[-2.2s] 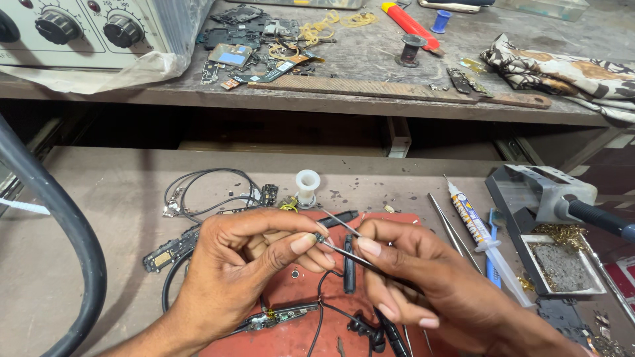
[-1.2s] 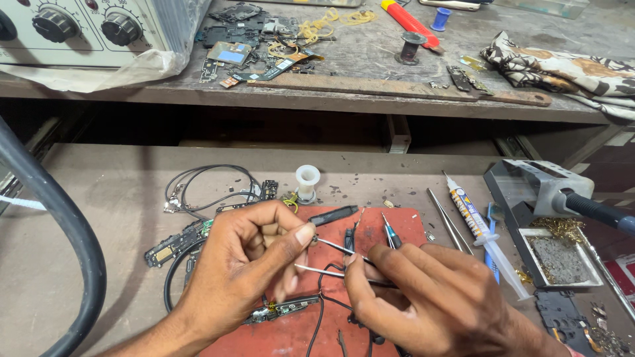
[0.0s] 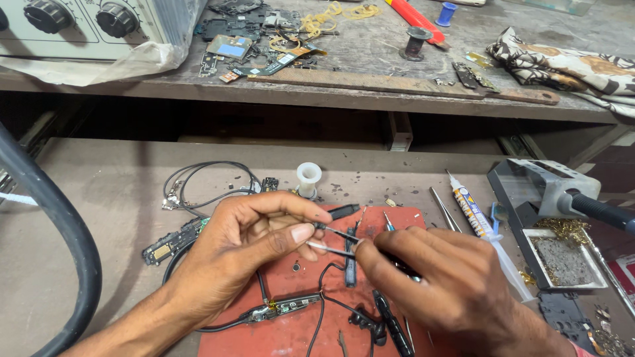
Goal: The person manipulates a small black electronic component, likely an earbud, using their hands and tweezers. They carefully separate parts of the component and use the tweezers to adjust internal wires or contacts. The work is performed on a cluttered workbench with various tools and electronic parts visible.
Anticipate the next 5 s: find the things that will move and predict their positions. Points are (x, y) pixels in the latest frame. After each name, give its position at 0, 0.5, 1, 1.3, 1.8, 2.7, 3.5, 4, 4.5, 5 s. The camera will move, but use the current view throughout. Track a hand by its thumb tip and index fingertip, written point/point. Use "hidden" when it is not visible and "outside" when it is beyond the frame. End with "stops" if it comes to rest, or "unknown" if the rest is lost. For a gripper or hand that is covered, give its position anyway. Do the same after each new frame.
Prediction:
black-handled metal tweezers: (375, 254) (374, 244) (374, 264) (365, 248) (375, 253) (390, 238) (399, 243) (395, 237) (407, 224) (385, 215)
tiny black electronic component: (316, 226) (319, 227) (314, 231) (310, 233) (316, 229) (313, 215) (319, 225) (315, 224) (305, 218) (319, 218)
left hand: (307, 232)/(327, 223) (308, 227)/(321, 226) (307, 224)/(311, 237) (307, 223)/(313, 236) (309, 228)/(318, 227) (301, 215)/(319, 214) (311, 219)/(328, 221) (307, 216)/(323, 224) (296, 211)/(308, 217) (306, 222)/(320, 211)
right hand: (377, 280)/(368, 249) (364, 258)/(369, 234) (371, 275)/(357, 263) (359, 271)/(353, 242) (367, 240)/(349, 246) (378, 235)/(357, 238) (380, 259)/(342, 227) (386, 247)/(368, 232) (394, 228)/(376, 218) (386, 213)/(377, 202)

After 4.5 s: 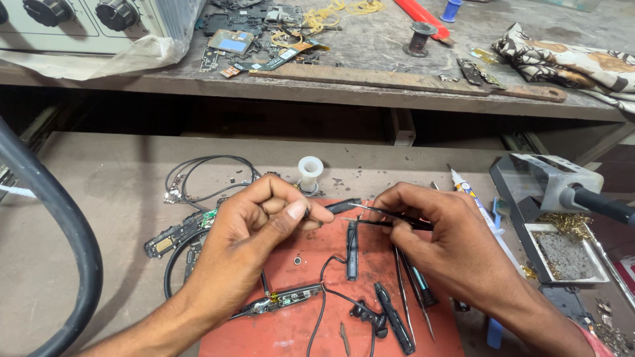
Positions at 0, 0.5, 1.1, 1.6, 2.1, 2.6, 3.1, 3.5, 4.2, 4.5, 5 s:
black-handled metal tweezers: (409, 220) (387, 211) (384, 194) (379, 204) (397, 211) (440, 170) (443, 178) (432, 201) (410, 209) (379, 216) (377, 226)
tiny black electronic component: (307, 213) (320, 213) (322, 216) (324, 227) (327, 220) (330, 225) (330, 229) (324, 228) (317, 213) (312, 207) (317, 210)
left hand: (297, 206)/(309, 213) (307, 218)/(321, 207) (304, 212)/(324, 207) (302, 217)/(326, 215) (310, 226)/(329, 210) (313, 226)/(334, 216) (313, 230)/(327, 222) (311, 224)/(330, 224) (299, 218)/(312, 199) (295, 212)/(310, 192) (297, 218)/(314, 201)
right hand: (395, 224)/(377, 214) (388, 209)/(379, 198) (390, 218)/(363, 209) (378, 236)/(351, 212) (415, 213)/(379, 192) (450, 171)/(408, 166) (466, 166)/(419, 183) (419, 211)/(407, 208) (515, 232)/(377, 190) (408, 244)/(359, 189) (377, 234)/(352, 210)

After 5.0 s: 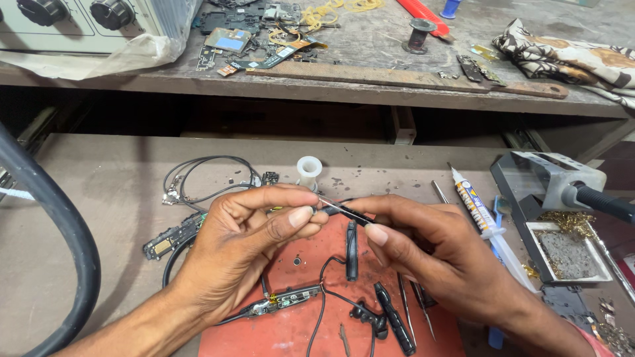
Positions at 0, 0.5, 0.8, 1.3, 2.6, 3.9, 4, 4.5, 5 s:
black-handled metal tweezers: (375, 225) (387, 235) (387, 235) (387, 235) (389, 238) (387, 253) (387, 253) (392, 253) (391, 249)
tiny black electronic component: (315, 209) (312, 209) (312, 209) (314, 211) (312, 218) (318, 223) stops
left hand: (294, 217)/(311, 200) (296, 213)/(306, 199) (295, 214)/(305, 199) (296, 217)/(305, 203) (296, 221)/(303, 208) (301, 226)/(313, 208) (301, 226)/(315, 208) (300, 228)/(313, 218) (297, 226)/(314, 217)
right hand: (374, 233)/(350, 209) (369, 246)/(350, 216) (369, 244)/(351, 215) (372, 244)/(354, 216) (380, 266)/(353, 216) (384, 239)/(349, 247) (383, 241)/(349, 247) (384, 236)/(354, 258) (380, 238)/(363, 258)

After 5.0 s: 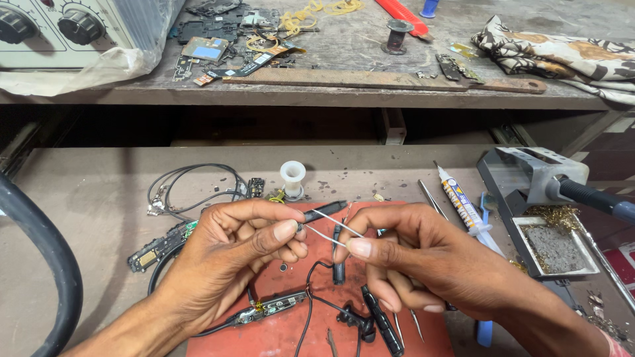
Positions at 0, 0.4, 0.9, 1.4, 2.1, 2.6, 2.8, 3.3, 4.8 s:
black-handled metal tweezers: (372, 250) (371, 255) (371, 253) (372, 258) (370, 257) (378, 245) (383, 254) (388, 266) (399, 252)
tiny black electronic component: (300, 226) (301, 230) (301, 231) (303, 238) (311, 247) (312, 235) (318, 238) (319, 254) (323, 238)
left hand: (280, 231)/(298, 222) (282, 231)/(297, 224) (283, 232)/(299, 229) (288, 237)/(299, 231) (299, 246)/(306, 242) (297, 243)/(315, 226) (310, 250)/(326, 229) (304, 260)/(312, 244) (307, 260)/(323, 229)
right hand: (360, 240)/(346, 260) (357, 243)/(341, 261) (353, 244)/(344, 261) (355, 248)/(350, 270) (347, 272)/(354, 255) (353, 248)/(362, 244) (362, 249)/(362, 256) (373, 253)/(370, 271) (370, 244)/(380, 281)

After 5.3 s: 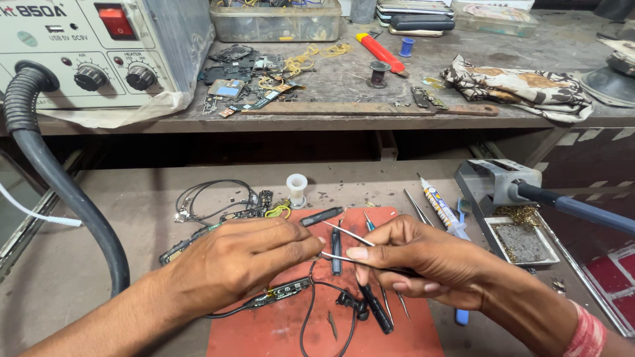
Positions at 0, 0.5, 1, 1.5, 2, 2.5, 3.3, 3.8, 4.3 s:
black-handled metal tweezers: (379, 258) (372, 264) (367, 256) (382, 257) (379, 259) (369, 248) (377, 263) (377, 257) (369, 252)
tiny black electronic component: (319, 253) (314, 260) (319, 244) (320, 243) (320, 258) (319, 235) (319, 252) (319, 251) (323, 243)
left hand: (295, 269)/(316, 242) (301, 268)/(319, 254) (321, 231)/(313, 270) (299, 264)/(325, 237) (313, 258)/(307, 264) (317, 225)/(322, 256) (294, 270)/(317, 241) (297, 266)/(316, 239) (309, 245)/(300, 257)
right hand: (355, 253)/(369, 282) (345, 273)/(360, 287) (360, 264)/(362, 251) (353, 246)/(362, 276) (345, 261)/(366, 284) (358, 261)/(358, 244) (352, 249)/(364, 282) (344, 251)/(359, 279) (349, 263)/(371, 260)

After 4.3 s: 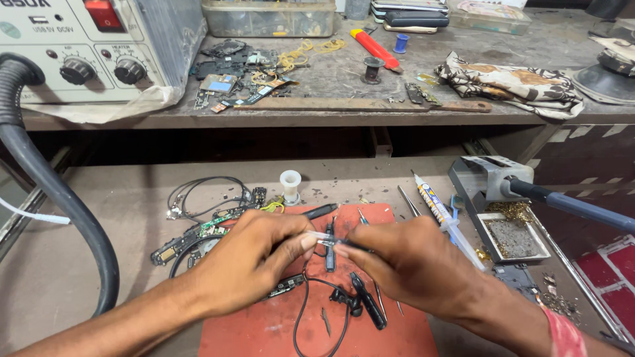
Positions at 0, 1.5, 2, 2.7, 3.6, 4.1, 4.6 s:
tiny black electronic component: (319, 240) (317, 232) (310, 228) (311, 223) (313, 231) (314, 227) (311, 241)
left hand: (306, 242)/(297, 254) (316, 226)/(295, 241) (302, 218)/(319, 239) (299, 241)/(311, 218) (295, 234)/(291, 197) (299, 238)/(303, 208) (299, 258)/(308, 234)
right hand: (346, 259)/(368, 256) (345, 246)/(344, 237) (344, 241)/(347, 240) (351, 226)/(353, 259) (349, 231)/(359, 264) (352, 229)/(358, 261) (346, 240)/(356, 273)

